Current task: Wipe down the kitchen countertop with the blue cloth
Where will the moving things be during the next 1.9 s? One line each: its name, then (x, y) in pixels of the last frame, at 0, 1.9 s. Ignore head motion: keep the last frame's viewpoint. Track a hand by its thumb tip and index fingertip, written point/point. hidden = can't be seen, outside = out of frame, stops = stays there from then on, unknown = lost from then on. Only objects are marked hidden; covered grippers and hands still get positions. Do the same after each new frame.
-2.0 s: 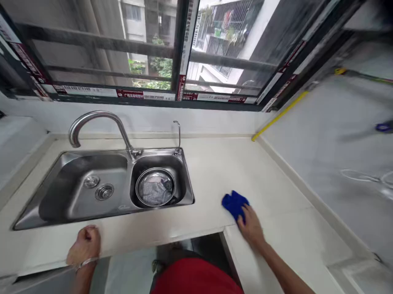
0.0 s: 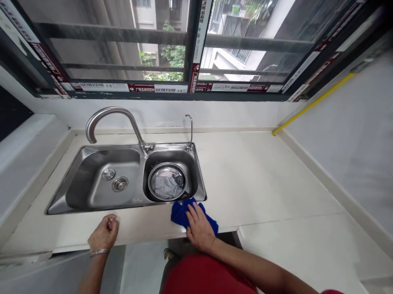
blue cloth: (190, 216) (297, 252)
left hand: (115, 219)/(114, 218) (182, 199)/(179, 196)
right hand: (187, 229)/(186, 212) (284, 250)/(294, 240)

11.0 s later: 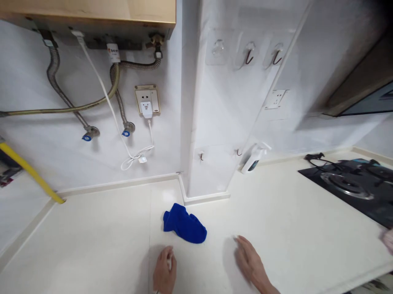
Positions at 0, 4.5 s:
blue cloth: (184, 224) (169, 211)
left hand: (171, 255)/(172, 248) (183, 214)/(184, 207)
right hand: (239, 249)/(236, 239) (261, 285)/(259, 265)

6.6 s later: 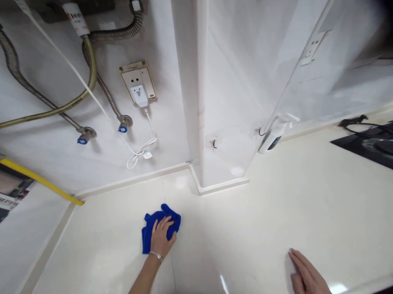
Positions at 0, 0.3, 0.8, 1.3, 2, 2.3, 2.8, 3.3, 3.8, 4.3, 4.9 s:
blue cloth: (160, 228) (157, 229) (154, 198) (155, 188) (158, 229) (164, 269) outside outside outside outside (262, 293)
left hand: (171, 232)/(174, 223) (169, 231)/(171, 221) (167, 195)/(167, 189) (167, 184)/(166, 178) (173, 227)/(173, 217) (181, 268)/(180, 251) outside outside outside outside/(257, 268) outside/(276, 271)

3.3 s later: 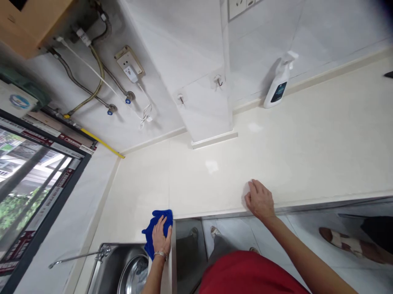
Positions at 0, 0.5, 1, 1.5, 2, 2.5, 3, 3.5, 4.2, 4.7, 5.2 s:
blue cloth: (158, 231) (162, 211) (207, 200) (215, 198) (172, 202) (219, 195) (250, 192) (187, 172) (193, 160) (206, 154) (224, 146)
left hand: (168, 226)/(166, 218) (172, 205)/(169, 198) (224, 200)/(218, 188) (232, 202)/(230, 189) (184, 196)/(178, 189) (235, 202)/(233, 189) (276, 208)/(277, 192) (200, 170)/(196, 163) (206, 154)/(201, 148) (221, 150)/(216, 144) (239, 146)/(239, 138)
right hand: (251, 194)/(249, 182) (285, 188)/(280, 179) (285, 188)/(280, 179) (284, 188)/(278, 177) (284, 187)/(278, 176) (285, 186)/(279, 175) (286, 186)/(278, 175) (286, 188)/(278, 176) (283, 189)/(276, 176) (284, 190)/(277, 176) (286, 189)/(280, 176)

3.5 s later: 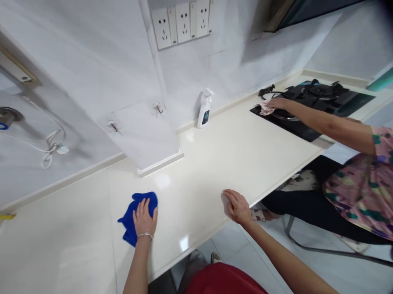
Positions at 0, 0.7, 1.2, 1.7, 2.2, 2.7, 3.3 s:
blue cloth: (138, 216) (144, 195) (157, 184) (175, 171) (136, 185) (138, 186) (154, 180)
left hand: (155, 208)/(148, 199) (158, 184)/(151, 178) (172, 177)/(167, 170) (188, 169)/(186, 161) (143, 180)/(133, 177) (147, 176)/(139, 172) (161, 173)/(157, 166)

